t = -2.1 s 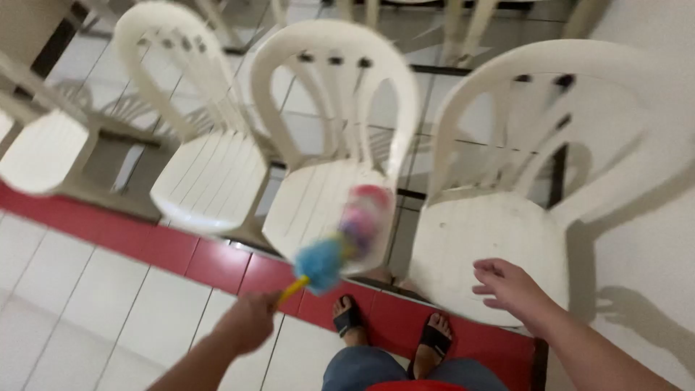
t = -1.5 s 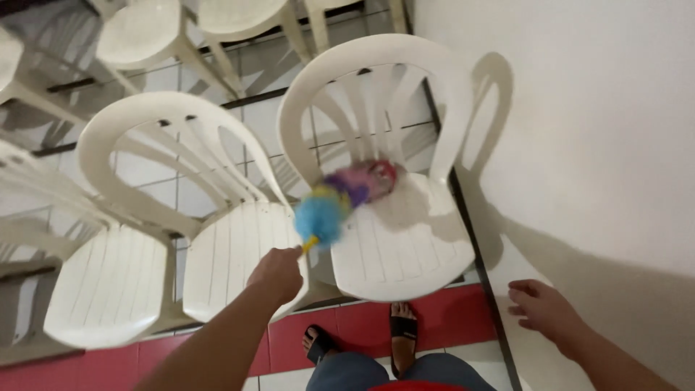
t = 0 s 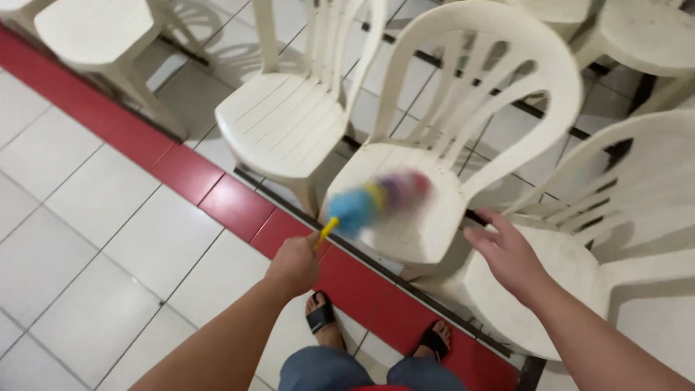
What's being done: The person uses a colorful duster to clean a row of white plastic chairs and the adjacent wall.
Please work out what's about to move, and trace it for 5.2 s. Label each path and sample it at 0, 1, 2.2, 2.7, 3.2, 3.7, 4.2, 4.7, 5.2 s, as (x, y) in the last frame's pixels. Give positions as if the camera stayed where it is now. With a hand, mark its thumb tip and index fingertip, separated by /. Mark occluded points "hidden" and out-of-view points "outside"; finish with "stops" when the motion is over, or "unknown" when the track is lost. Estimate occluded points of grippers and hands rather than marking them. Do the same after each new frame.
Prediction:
multicolored duster with yellow handle: (371, 202) (270, 130) (312, 108) (252, 51) outside outside (310, 26) (282, 68) (250, 38)
white plastic chair: (429, 163) (429, 163) (429, 163) (429, 163) (429, 163) (360, 113) (344, 127) (311, 178) (271, 173)
white plastic chair: (299, 92) (299, 92) (299, 92) (299, 92) (299, 92) (299, 92) (238, 64) (196, 100) (165, 93)
white plastic chair: (570, 250) (570, 250) (570, 250) (570, 250) (570, 250) (570, 250) (490, 278) (493, 291) (457, 281)
left hand: (317, 252)/(322, 238) (243, 181)/(242, 177) (251, 117)/(261, 116) (208, 80)/(210, 76) (206, 6)/outside outside outside (156, 12)/(164, 23) (152, 23)/(160, 27)
right hand: (469, 232)/(476, 211) (394, 153)/(394, 148) (394, 97)/(411, 86) unknown

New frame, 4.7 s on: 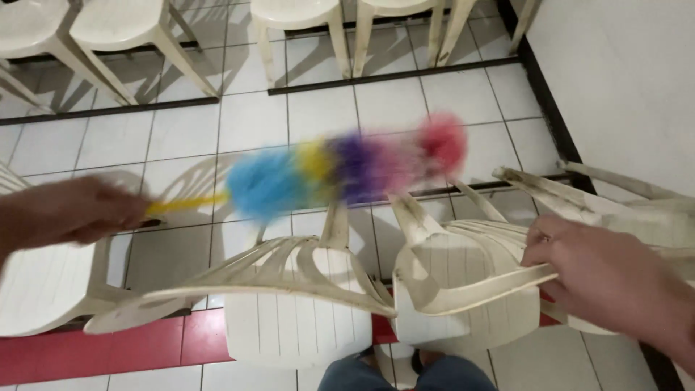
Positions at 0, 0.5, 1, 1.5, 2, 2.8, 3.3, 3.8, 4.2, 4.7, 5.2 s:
multicolored duster with yellow handle: (320, 173) (247, 164) (265, 198) (262, 196) (237, 237) (274, 241) (346, 233) (312, 219) (330, 232) (316, 236) (325, 240)
white plastic chair: (467, 261) (433, 287) (420, 303) (423, 296) (451, 299) (454, 278) (400, 298) (323, 291) (316, 303) (326, 313) (350, 316)
white plastic chair: (288, 277) (236, 298) (217, 318) (215, 307) (241, 311) (249, 301) (215, 312) (168, 314) (154, 311) (160, 316) (172, 316)
white plastic chair: (635, 234) (598, 251) (583, 270) (584, 264) (616, 277) (606, 242) (599, 271) (526, 258) (521, 278) (525, 285) (547, 288)
left hand: (137, 211)/(149, 216) (117, 226)/(123, 223) (173, 243)/(171, 242) (165, 235)/(158, 244) (148, 255)/(133, 263) (187, 238)/(176, 232) (233, 232)/(236, 226) (212, 229)/(203, 230) (219, 215)/(218, 209) (229, 215)/(222, 219) (236, 239)/(225, 244)
right hand: (553, 296)/(538, 277) (482, 355)/(462, 322) outside/(384, 353) outside/(389, 367) outside/(429, 367) (568, 324)/(571, 285) (468, 363)/(473, 334) outside/(332, 363) outside/(322, 368) outside/(370, 376) (431, 383)/(432, 365)

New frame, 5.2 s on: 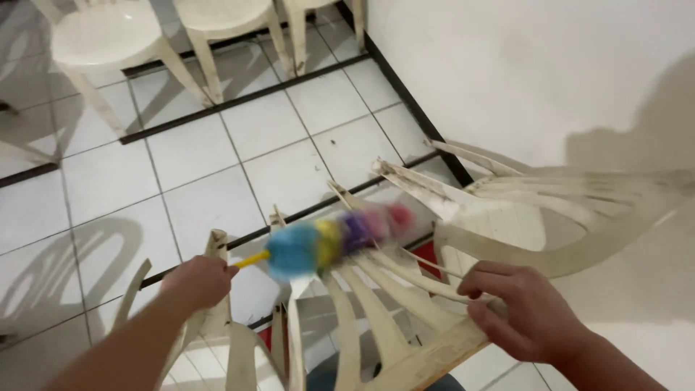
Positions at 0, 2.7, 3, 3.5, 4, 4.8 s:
multicolored duster with yellow handle: (324, 243) (353, 219) (290, 195) (278, 216) (288, 185) (383, 169)
white plastic chair: (369, 304) (285, 308) (291, 302) (287, 311) (295, 308) (305, 296)
white plastic chair: (212, 353) (142, 320) hidden hidden hidden (203, 352)
white plastic chair: (521, 217) (436, 257) (431, 253) (427, 259) (436, 265) (439, 267)
left hand: (238, 268)/(226, 278) (246, 255)/(246, 259) (233, 236)/(218, 250) (211, 260)/(196, 281) (233, 227)/(221, 235) (320, 182)/(309, 184)
right hand: (475, 308)/(469, 297) (577, 253)/(579, 233) (526, 290)/(505, 239) (520, 285)/(486, 262) (520, 297)/(474, 264) (553, 310)/(474, 278)

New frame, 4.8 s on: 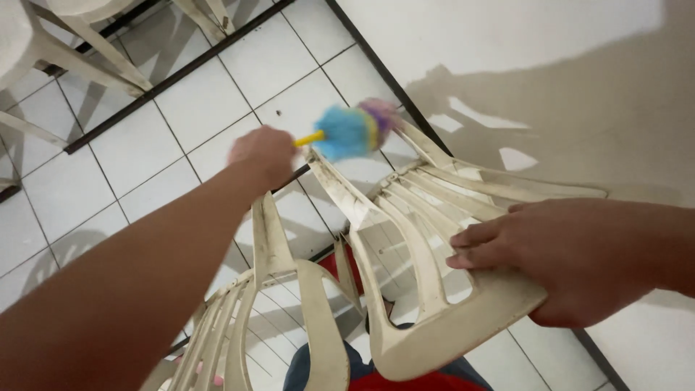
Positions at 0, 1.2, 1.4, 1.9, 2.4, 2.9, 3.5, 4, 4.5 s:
multicolored duster with yellow handle: (358, 129) (297, 175) (395, 194) (398, 150) (377, 34) outside (313, 25) (325, 83) (297, 40)
white plastic chair: (266, 310) (312, 302) (342, 292) (384, 266) (427, 209) (465, 123) (414, 62) (397, 24) (397, 24)
white plastic chair: (179, 369) (129, 388) (143, 373) (221, 358) (206, 329) (244, 248) (254, 143) stops
white plastic chair: (434, 228) (471, 208) (507, 189) (550, 148) (659, 107) (624, 44) outside stops
left hand: (287, 158)/(278, 160) (264, 243)/(263, 249) (288, 247)/(289, 258) (288, 237)/(293, 247) (327, 184)/(310, 171) (376, 97)/(366, 108) (343, 136)/(331, 140) (355, 144)/(333, 151) (345, 128)/(332, 146)
right hand: (542, 305)/(456, 263) (607, 244)/(518, 215) (637, 221)/(552, 194) (642, 149)/(603, 132) (481, 177)/(418, 116) (444, 38)/outside outside outside outside

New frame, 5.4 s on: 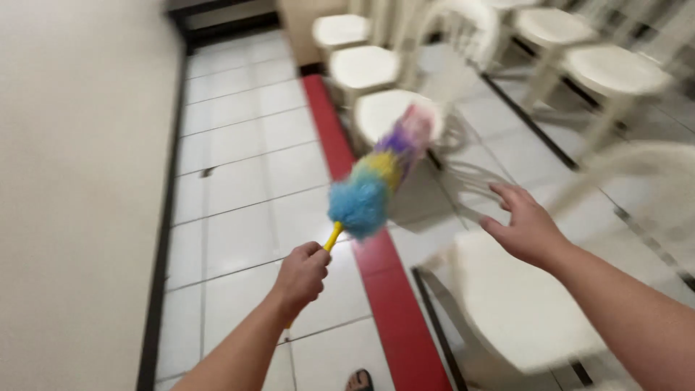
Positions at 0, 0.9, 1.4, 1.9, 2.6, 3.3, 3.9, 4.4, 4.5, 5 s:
multicolored duster with yellow handle: (376, 177) (269, 140) (334, 163) (377, 198) (404, 226) (412, 185) (394, 149) (426, 117) (397, 137) (374, 143)
left hand: (326, 250)/(329, 265) (263, 217)/(263, 195) (286, 234)/(299, 207) (318, 219)/(325, 215) (344, 219)/(347, 219) (362, 204)/(369, 201) (349, 162)/(350, 165) (370, 126)/(372, 130) (371, 128)/(368, 132) (341, 139)/(339, 142)
right hand: (483, 222)/(494, 184) (350, 154)/(363, 133) (380, 179)/(394, 161) (418, 199)/(438, 182) (436, 219)/(455, 210) (455, 219)/(471, 214) (429, 191)/(447, 196) (410, 164)/(428, 173) (413, 163)/(431, 173) (418, 165)/(434, 174)

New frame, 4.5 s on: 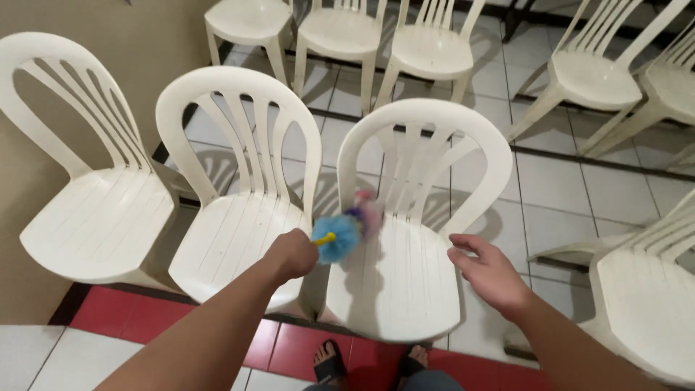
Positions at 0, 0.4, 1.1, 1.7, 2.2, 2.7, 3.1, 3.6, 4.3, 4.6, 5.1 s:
multicolored duster with yellow handle: (345, 230) (341, 262) (410, 280) (411, 281) (234, 301) (260, 331) (168, 342) (112, 286) (48, 257) (92, 216) (35, 201)
left hand: (311, 249)/(303, 254) (305, 297)/(297, 300) (363, 288)/(353, 293) (356, 320)/(347, 316) outside outside outside outside outside (19, 272)/(20, 274) outside
right hand: (451, 251)/(450, 239) (454, 248)/(453, 238) (464, 251)/(461, 240) (483, 246)/(477, 237) (437, 245)/(431, 236) (331, 287)/(327, 276) (291, 301)/(290, 293) (253, 251)/(253, 249) (194, 230)/(206, 228) (164, 234)/(178, 232) (153, 234)/(170, 232)

